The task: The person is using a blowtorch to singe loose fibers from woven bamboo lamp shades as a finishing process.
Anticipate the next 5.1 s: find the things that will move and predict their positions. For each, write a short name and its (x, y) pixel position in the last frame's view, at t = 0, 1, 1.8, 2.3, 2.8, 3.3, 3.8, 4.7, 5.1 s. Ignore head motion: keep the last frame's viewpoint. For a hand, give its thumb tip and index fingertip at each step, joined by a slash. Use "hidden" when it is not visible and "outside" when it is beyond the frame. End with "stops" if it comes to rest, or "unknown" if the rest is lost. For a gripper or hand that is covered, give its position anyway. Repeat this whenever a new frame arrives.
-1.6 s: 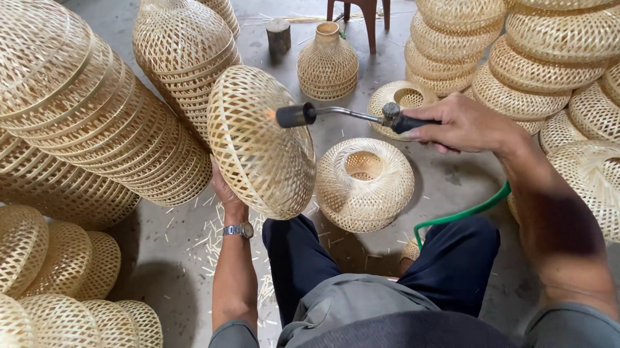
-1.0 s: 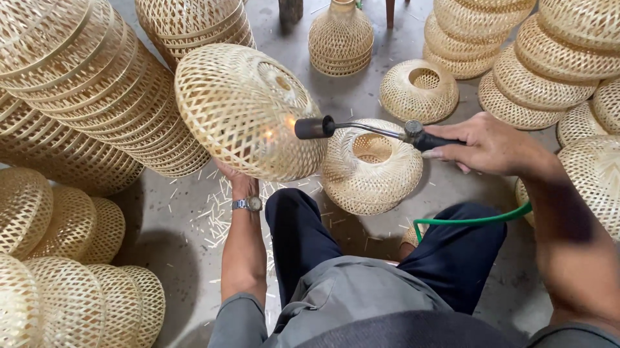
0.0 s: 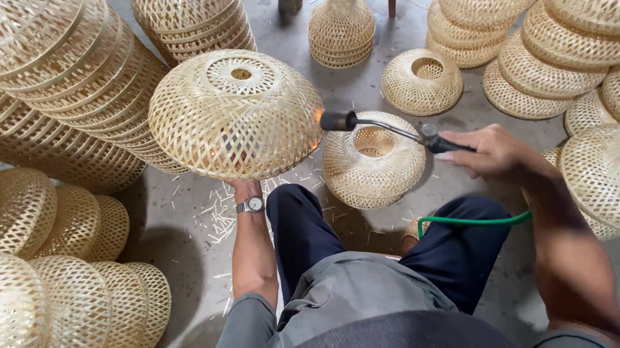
blowtorch with green hose: (409, 135) (448, 81) (435, 84) (461, 55) (480, 37) (480, 57) (445, 105) (425, 56) (391, 126)
round woven bamboo lamp shade: (236, 114) hidden hidden hidden (290, 125) (260, 114) (239, 70) (274, 105) (236, 108)
right hand: (446, 160)/(440, 133) (494, 100)/(475, 86) (491, 108)/(473, 86) (509, 77)/(492, 69) (541, 56)/(520, 44) (535, 73)/(522, 59) (494, 119)/(477, 104) (483, 76)/(462, 56) (438, 146)/(420, 130)

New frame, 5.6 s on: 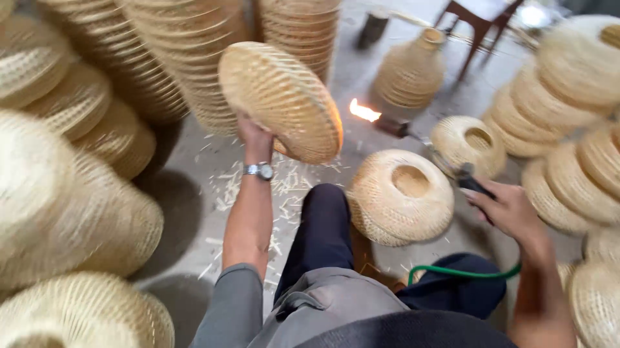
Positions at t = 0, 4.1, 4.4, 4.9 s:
blowtorch with green hose: (438, 158) hidden (455, 153) (496, 203)
round woven bamboo lamp shade: (281, 102) outside outside hidden
left hand: (235, 102)/(252, 87) (192, 288)/(183, 262) (268, 232)/(265, 206) (342, 198)/(349, 180)

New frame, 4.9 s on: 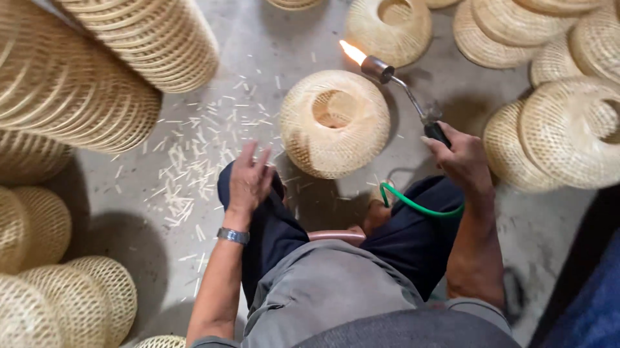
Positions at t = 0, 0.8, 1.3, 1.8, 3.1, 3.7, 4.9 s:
blowtorch with green hose: (417, 106) (410, 123) (427, 129) (413, 110) (369, 59) (365, 60) (312, 103)
left hand: (275, 169)/(272, 149) (279, 149)/(266, 126) (279, 149)/(268, 128) (278, 149)/(267, 127) (275, 147)/(260, 128) stops
right hand: (429, 138)/(432, 124) (421, 140)/(426, 144) (437, 146)/(442, 155) (421, 126)/(426, 130) (387, 61)/(390, 61) (377, 62)/(382, 61) (332, 110)/(330, 111)

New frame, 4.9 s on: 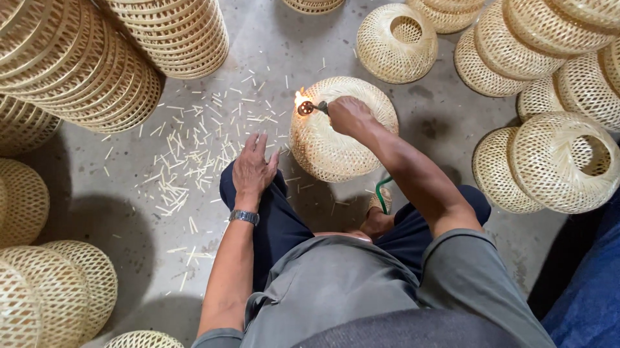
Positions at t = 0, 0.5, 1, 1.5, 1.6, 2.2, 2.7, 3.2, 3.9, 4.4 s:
blowtorch with green hose: (321, 107) (329, 143) (371, 167) (413, 171) (429, 162) (439, 139) (440, 132) (444, 121) (489, 80) (496, 69)
round woven bamboo lamp shade: (344, 128) (344, 128) (344, 128) (344, 128) (344, 128) (346, 118) (348, 123) (336, 106) (330, 95) (327, 92)
left hand: (277, 153)/(264, 134) (276, 153)/(263, 135) (280, 150)/(267, 132) (328, 149)/(326, 132) (336, 153)/(336, 136) (339, 152)/(347, 121) (344, 142)/(344, 131) (335, 141)/(335, 132) (311, 145)/(323, 130) (310, 144)/(324, 127)
right hand: (341, 116)/(338, 117) (352, 156)/(355, 153) (390, 179)/(395, 176) (431, 186)/(438, 183) (437, 183)/(445, 180) (444, 161)/(451, 159) (447, 155)/(447, 153) (456, 147)/(458, 141) (512, 113)/(506, 94) (518, 104)/(514, 81)

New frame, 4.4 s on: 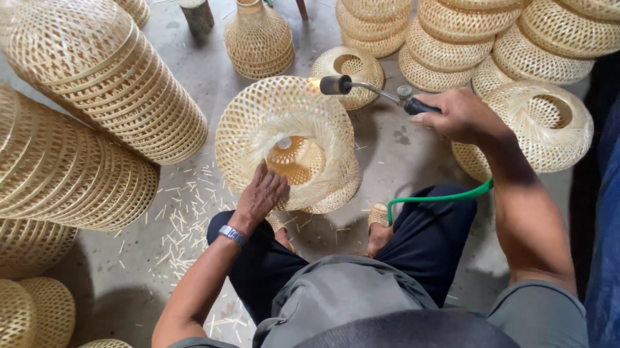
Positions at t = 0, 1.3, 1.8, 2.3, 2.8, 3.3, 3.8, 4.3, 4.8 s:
blowtorch with green hose: (389, 97) (349, 102) (332, 115) (385, 141) (315, 138) (326, 148) (316, 141) (308, 99) (314, 99)
round woven bamboo lamp shade: (285, 143) (285, 138) (285, 132) (266, 120) (273, 131) (268, 143) (253, 123) (259, 88) (258, 83)
left hand: (274, 193)/(283, 175) (279, 184)/(281, 173) (279, 175)/(286, 157) (267, 171)/(272, 152) (301, 188)/(290, 154) (309, 182)/(302, 158) (310, 171)/(303, 164) (288, 165)/(284, 154) (280, 157)/(276, 150)
right hand: (416, 120)/(410, 101) (384, 119)/(379, 97) (368, 140)/(365, 118) (413, 166)/(409, 143) (341, 176)/(343, 152) (345, 184)/(349, 162) (339, 169)/(339, 146) (329, 114)/(332, 113) (335, 111)/(335, 109)

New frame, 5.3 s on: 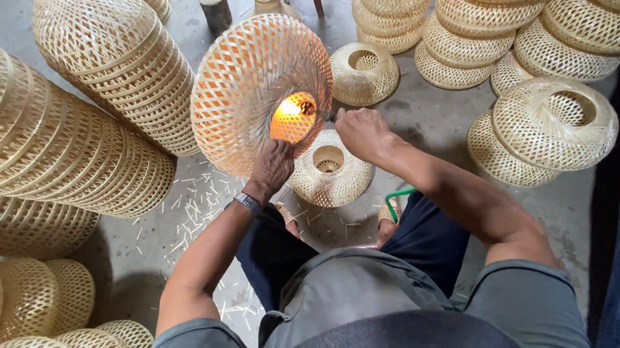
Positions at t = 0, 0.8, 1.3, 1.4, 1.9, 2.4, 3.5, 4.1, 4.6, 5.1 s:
blowtorch with green hose: (329, 117) (330, 129) (333, 145) (334, 145) (346, 146) (348, 143) (343, 145) (333, 147) (324, 150) (314, 139)
round woven bamboo lamp shade: (262, 95) (281, 85) (318, 92) (323, 101) (334, 123) (328, 128) (307, 160) (289, 164) (276, 165) (266, 134)
left hand: (286, 160)/(285, 147) (289, 157)/(292, 143) (285, 160)/(288, 152) (286, 163)/(290, 155) (291, 177)/(300, 169) (291, 179)/(298, 171) (311, 195)/(310, 169) (323, 176)/(314, 162) (333, 180)/(320, 171) (321, 178)/(314, 172)
right hand: (345, 126)/(348, 120) (349, 143)/(355, 129) (358, 157)/(361, 147) (360, 159)/(363, 151) (377, 163)/(365, 156) (373, 163)/(362, 154) (369, 172)/(362, 152) (355, 173)/(356, 151) (358, 167)/(347, 148) (329, 149)/(330, 138)

